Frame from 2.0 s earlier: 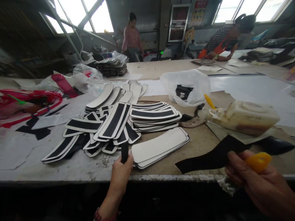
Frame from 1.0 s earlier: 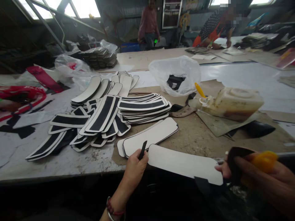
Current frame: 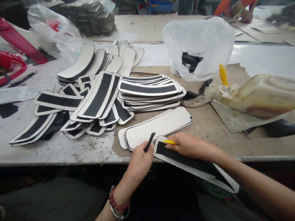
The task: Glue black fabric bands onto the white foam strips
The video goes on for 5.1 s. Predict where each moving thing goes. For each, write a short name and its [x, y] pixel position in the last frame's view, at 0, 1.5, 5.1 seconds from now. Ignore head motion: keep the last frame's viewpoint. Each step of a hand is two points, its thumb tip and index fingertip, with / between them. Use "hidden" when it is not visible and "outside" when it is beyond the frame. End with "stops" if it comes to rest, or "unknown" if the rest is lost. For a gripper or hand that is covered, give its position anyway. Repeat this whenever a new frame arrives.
white foam strip: [195, 166] [177, 156] hidden
black fabric band: [194, 164] [178, 156] hidden
yellow-handled glue brush: [174, 143] [223, 155] hidden
bunch of black fabric bands: [149, 144] [135, 151] hidden
left hand: [155, 142]/[153, 154] [150, 152]/[141, 156] unknown
right hand: [167, 147]/[172, 151] [212, 152]/[216, 158] unknown

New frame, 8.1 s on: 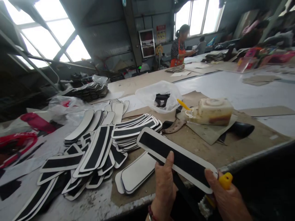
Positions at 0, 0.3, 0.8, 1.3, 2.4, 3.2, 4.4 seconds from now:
white foam strip: [175, 158] [173, 177] [170, 195] [165, 192] [166, 202] [171, 207] [184, 213]
black fabric band: [175, 158] [173, 177] [170, 195] [165, 192] [166, 202] [171, 207] [184, 213]
yellow-handled glue brush: [218, 190] [213, 158] [179, 147] [180, 159] [178, 152] [189, 155] [215, 167]
bunch of black fabric bands: [181, 190] [157, 176] [158, 178] [154, 176] [156, 175] [160, 173] [175, 180]
left hand: [170, 151]/[165, 147] [171, 162]/[172, 160] [175, 187]/[176, 191] [169, 187]/[165, 190] [172, 194]/[172, 192] [176, 193]/[177, 185] [193, 211]/[189, 204]
right hand: [206, 172]/[203, 170] [198, 154]/[194, 150] [173, 144]/[169, 142] [173, 154]/[161, 154] [174, 155]/[170, 152] [184, 152]/[181, 156] [202, 166]/[204, 166]

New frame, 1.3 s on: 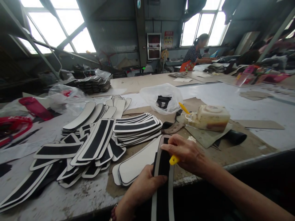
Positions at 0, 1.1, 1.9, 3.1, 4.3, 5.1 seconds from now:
white foam strip: [163, 183] [163, 192] [168, 198] [179, 203] [176, 180] [197, 193]
black fabric band: [163, 183] [163, 192] [168, 198] [180, 203] [176, 180] [197, 193]
yellow-handled glue brush: [180, 154] [178, 148] [187, 153] [211, 164] [202, 152] [189, 161]
bunch of black fabric bands: [153, 169] [155, 168] [158, 167] [173, 174] [162, 161] [160, 162]
left hand: [166, 180]/[162, 182] [170, 186]/[169, 185] [173, 186]/[173, 179] [187, 202]/[184, 196] [182, 178]/[179, 166] [175, 169]/[173, 170]
right hand: [173, 149]/[162, 149] [174, 151]/[171, 148] [183, 149]/[180, 153] [199, 163]/[200, 163] [185, 151]/[189, 154] [182, 169]/[182, 168]

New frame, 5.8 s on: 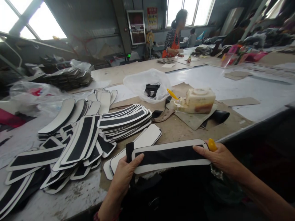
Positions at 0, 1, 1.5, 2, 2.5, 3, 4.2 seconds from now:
white foam strip: [171, 156] [171, 153] [168, 152] [159, 153] [166, 155] [162, 154] [173, 157]
black fabric band: [170, 156] [170, 153] [167, 152] [159, 153] [165, 155] [162, 154] [172, 157]
yellow-handled glue brush: [214, 155] [210, 142] [207, 150] [197, 162] [203, 151] [202, 146] [209, 155]
bunch of black fabric bands: [130, 153] [127, 162] [127, 164] [126, 165] [117, 168] [125, 164] [133, 161]
left hand: [145, 153]/[144, 153] [137, 158]/[140, 156] [135, 156]/[136, 156] [134, 158]/[135, 158] [132, 162]/[130, 166] [134, 156]/[134, 153] [144, 156]/[143, 154]
right hand: [194, 148]/[197, 154] [189, 142]/[194, 146] [188, 148]/[191, 146] [183, 152]/[186, 159] [187, 140]/[189, 141] [183, 143]/[186, 146] [193, 142]/[194, 148]

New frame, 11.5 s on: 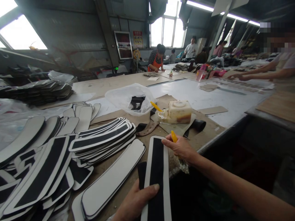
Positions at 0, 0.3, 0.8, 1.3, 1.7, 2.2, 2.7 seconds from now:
white foam strip: [157, 183] [156, 180] [154, 180] [155, 178] [157, 178] [161, 179] [163, 179]
black fabric band: [157, 183] [156, 180] [154, 180] [155, 178] [157, 178] [161, 179] [163, 179]
yellow-handled glue brush: [178, 149] [174, 145] [171, 141] [169, 144] [172, 144] stops
left hand: [158, 184]/[157, 176] [156, 183]/[154, 176] [154, 184]/[153, 177] [156, 181]/[155, 173] [158, 178]/[156, 172] [163, 180]/[161, 172] [164, 181]/[161, 173]
right hand: [164, 138]/[166, 142] [164, 140]/[161, 138] [163, 140]/[163, 144] [158, 147]/[162, 150] [162, 148]/[164, 147] [164, 146]/[163, 139] [166, 147]/[165, 139]

